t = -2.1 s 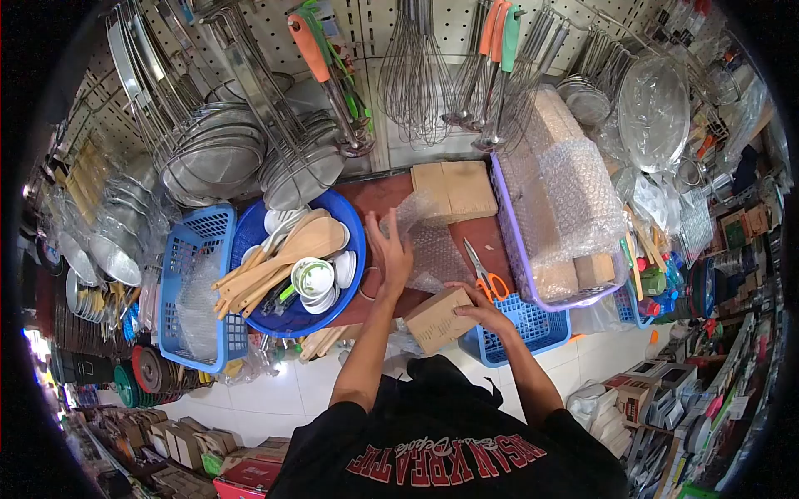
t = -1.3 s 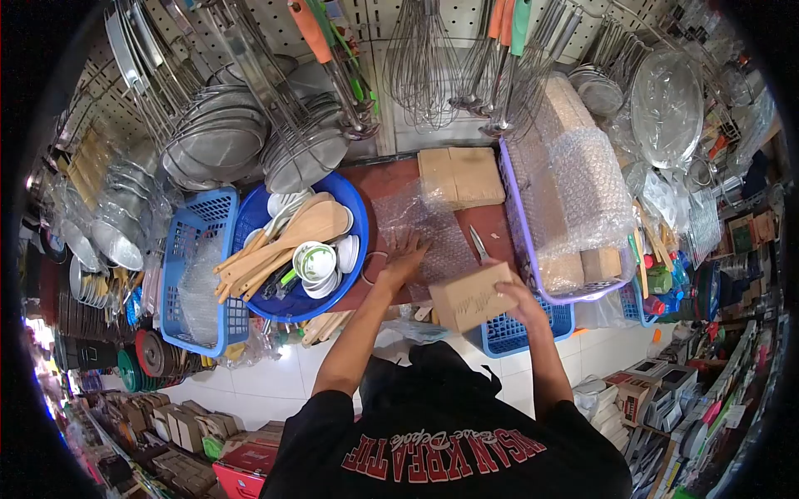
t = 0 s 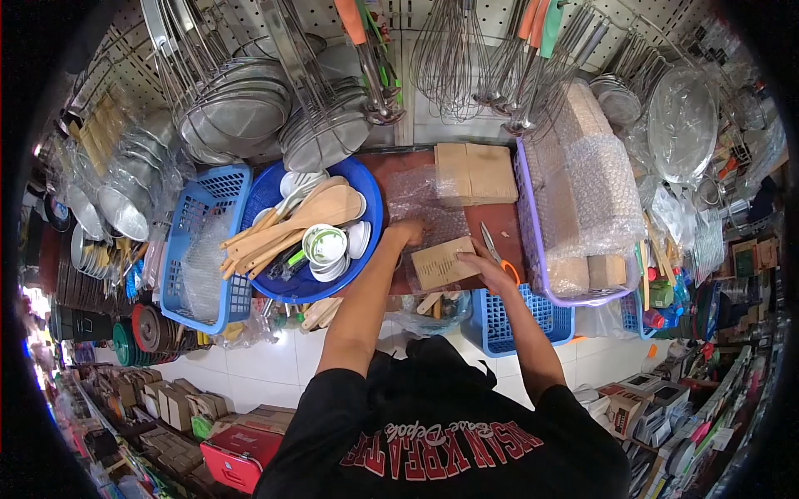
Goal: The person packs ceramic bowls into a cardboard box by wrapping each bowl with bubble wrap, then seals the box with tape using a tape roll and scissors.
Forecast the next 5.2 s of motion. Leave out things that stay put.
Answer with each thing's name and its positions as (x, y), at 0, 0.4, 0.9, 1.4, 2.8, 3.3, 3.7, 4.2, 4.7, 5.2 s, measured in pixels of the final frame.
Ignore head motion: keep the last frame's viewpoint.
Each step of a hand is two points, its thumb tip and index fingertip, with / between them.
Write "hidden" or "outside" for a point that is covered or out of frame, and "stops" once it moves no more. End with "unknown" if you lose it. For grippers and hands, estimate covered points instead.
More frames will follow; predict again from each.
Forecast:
left hand: (411, 241)/(436, 225) (415, 236)/(435, 223) (405, 251)/(407, 249) (422, 295)/(416, 292) (444, 293)/(438, 272) (443, 290)/(441, 266) (442, 288)/(440, 267) (441, 288)/(435, 267) (440, 286)/(435, 263) (446, 296)/(441, 263)
right hand: (458, 255)/(457, 240) (458, 256)/(459, 241) (463, 258)/(473, 242) (461, 292)/(464, 260) (463, 285)/(460, 256) (461, 286)/(460, 256) (462, 285)/(460, 257) (460, 285)/(452, 249) (458, 282)/(449, 247) (467, 291)/(453, 253)

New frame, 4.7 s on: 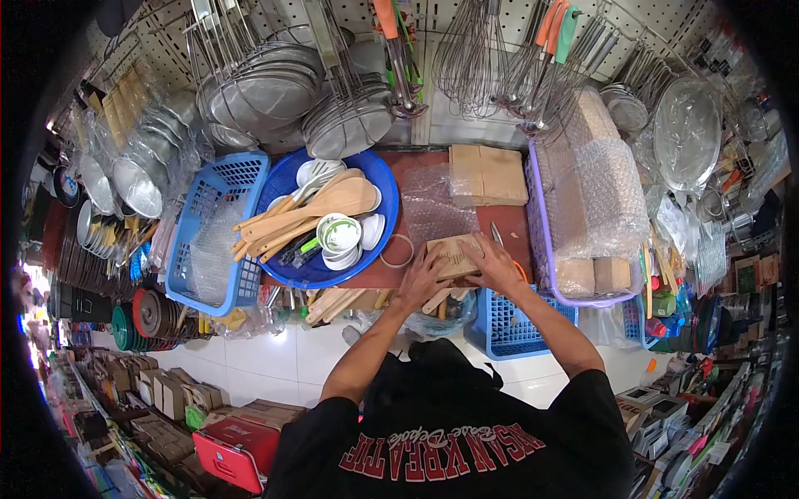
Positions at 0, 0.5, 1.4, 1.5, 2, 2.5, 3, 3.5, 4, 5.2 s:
bubble wrap sheet: (442, 221) (444, 227) (447, 232) (446, 232) (448, 230) (449, 235) (451, 238) (452, 242) stops
left hand: (449, 281)/(446, 258) (456, 291)/(453, 258) (454, 272)/(450, 245) (457, 279)/(459, 259) (459, 300)/(469, 275) (454, 287)/(468, 263) (460, 274)/(465, 239) (458, 276)/(459, 232) stops
right hand: (468, 278)/(460, 243) (476, 286)/(464, 248) (477, 273)/(471, 256) (477, 272)/(471, 254) (472, 264)/(469, 254) (467, 257)/(462, 259) (464, 238)/(459, 234) (453, 222)/(450, 217) (459, 224)/(450, 222) (470, 273)/(457, 228)

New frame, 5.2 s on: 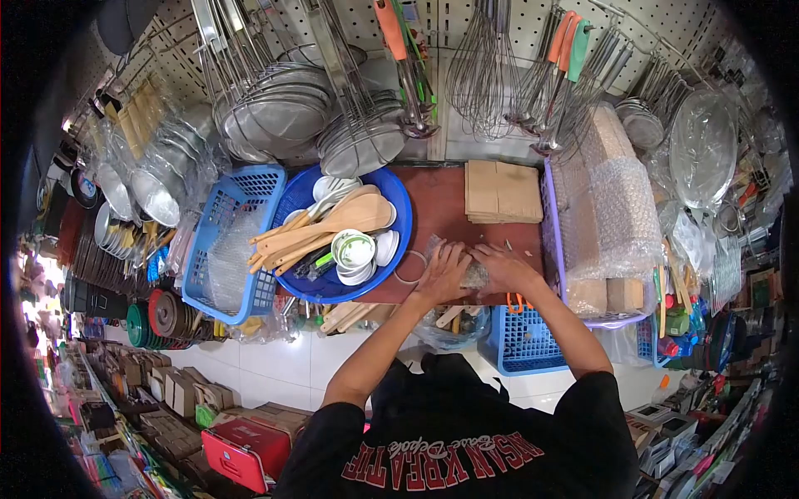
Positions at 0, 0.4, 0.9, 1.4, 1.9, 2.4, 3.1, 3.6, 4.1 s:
small closed cardboard box: (464, 268) (461, 260) (453, 293) (445, 349) (524, 353) (610, 329) (605, 306) (600, 301) (598, 296)
bubble wrap sheet: (461, 263) (459, 256) (451, 290) (441, 342) (522, 352) (610, 329) (606, 306) (603, 301) (599, 297)
left hand: (470, 291)/(469, 254) (463, 293)/(460, 259) (442, 307)/(428, 289) (430, 368)/(441, 342) (509, 380)/(497, 334) (594, 354)/(571, 316) (606, 335)/(626, 290) (602, 323)/(613, 283) (596, 319)/(602, 276)
right hand: (481, 292)/(469, 247) (473, 290)/(483, 252) (468, 307)/(467, 303) (443, 393)/(486, 349) (547, 381)/(551, 356) (641, 345)/(638, 323) (618, 308)/(604, 284) (613, 299)/(599, 283) (608, 292)/(606, 276)

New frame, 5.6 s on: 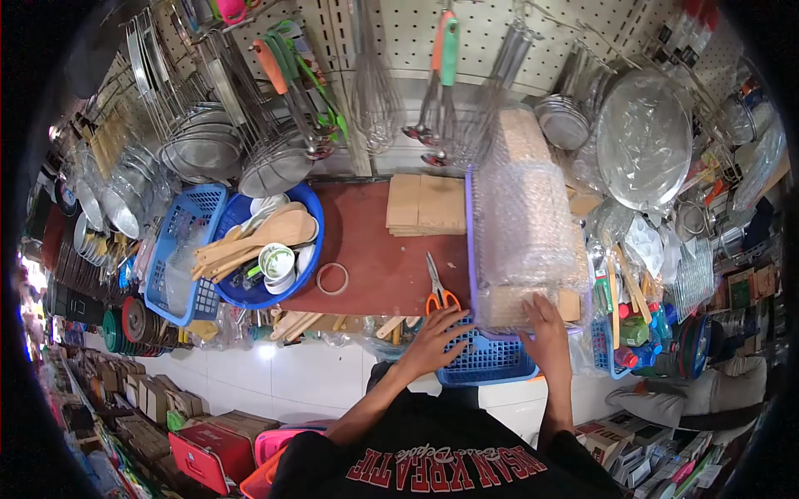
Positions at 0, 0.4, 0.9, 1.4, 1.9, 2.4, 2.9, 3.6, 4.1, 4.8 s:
foldable cardboard box: (427, 202) (427, 202) (422, 204) (414, 214) (393, 239) (377, 274) (373, 295) (375, 299) (386, 276) (381, 275)
left hand: (465, 345)/(471, 325) (388, 293)/(391, 281) (384, 292)/(387, 281) (383, 287)/(385, 279) (368, 269)/(379, 266) (351, 292)/(356, 285) (340, 321)/(334, 295) (335, 309)/(332, 274) (342, 274)/(363, 268) (363, 293)/(355, 266)
right hand: (526, 329)/(529, 304) (406, 279)/(405, 268) (400, 234)/(401, 215) (395, 243)/(393, 230) (386, 280)/(378, 264) (402, 289)/(436, 263) (380, 320)/(416, 276) (377, 324)/(414, 294) (389, 305)/(415, 276) (399, 297)/(417, 266)

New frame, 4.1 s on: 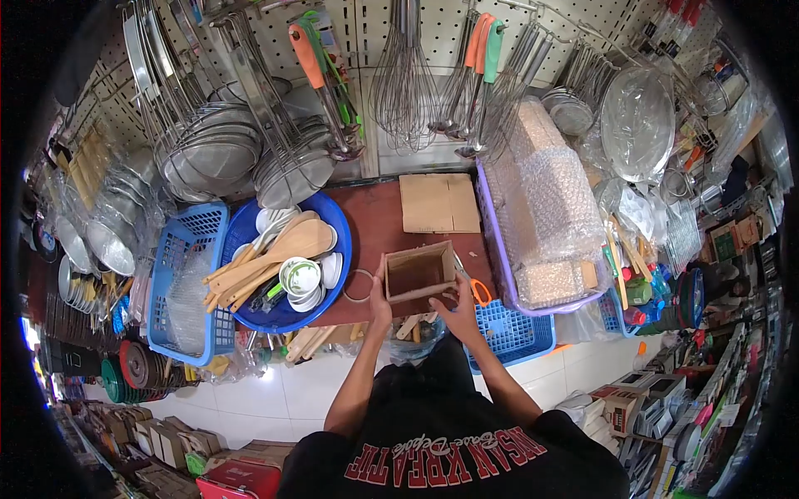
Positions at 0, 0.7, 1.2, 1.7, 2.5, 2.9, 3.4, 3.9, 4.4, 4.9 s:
clear tape roll: (358, 286) (358, 286) (358, 286) (358, 286) (358, 286) (358, 286) (359, 285) (365, 306) (410, 318) (420, 317)
left hand: (370, 279)/(388, 270) (405, 294)/(393, 267) (405, 297)/(404, 273) (402, 290)/(392, 265) (400, 290)/(393, 269) (397, 289)/(391, 267) (368, 306)/(366, 295) (371, 319)/(368, 310) (417, 342)/(411, 323) (429, 347)/(427, 331)
right hand: (431, 301)/(452, 269) (440, 292)/(455, 258) (439, 295)/(445, 269) (444, 288)/(443, 278) (443, 287)/(454, 266) (443, 288)/(449, 267) (442, 288)/(448, 268) (443, 286)/(452, 263) (422, 340)/(416, 316) (430, 339)/(427, 311)

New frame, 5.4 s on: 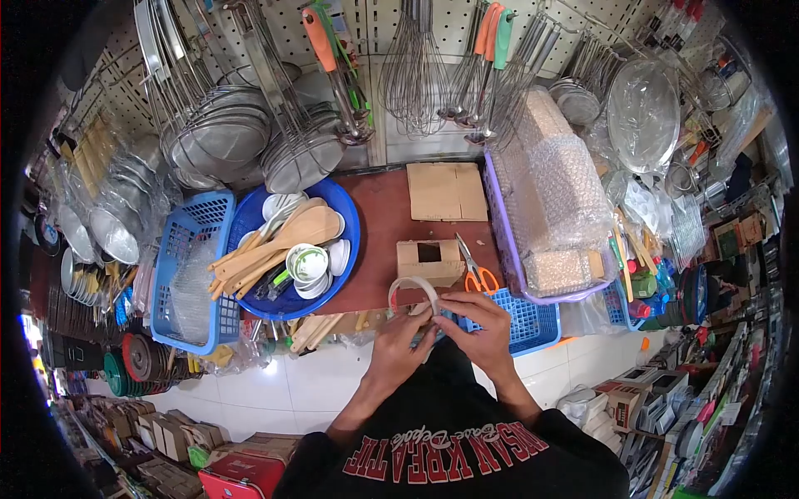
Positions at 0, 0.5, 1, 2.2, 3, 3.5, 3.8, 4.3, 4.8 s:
clear tape roll: (413, 301) (405, 300) (401, 302) (409, 300) (415, 312) (405, 327) (398, 329) (404, 322) (407, 321)
left hand: (433, 328)/(429, 308) (430, 322)/(427, 303) (425, 324)/(424, 304) (431, 322)/(428, 303) (423, 334)/(421, 318) (407, 331)/(402, 329) (395, 332)/(391, 335) (417, 321)/(405, 297) (422, 317)/(407, 290)
right hand: (439, 320)/(442, 302) (439, 308)/(441, 299) (438, 314)/(438, 301) (438, 309)/(437, 298) (454, 300)/(455, 299) (440, 294)/(439, 304) (436, 289)/(434, 302) (423, 308)/(425, 309) (422, 308)/(423, 311)

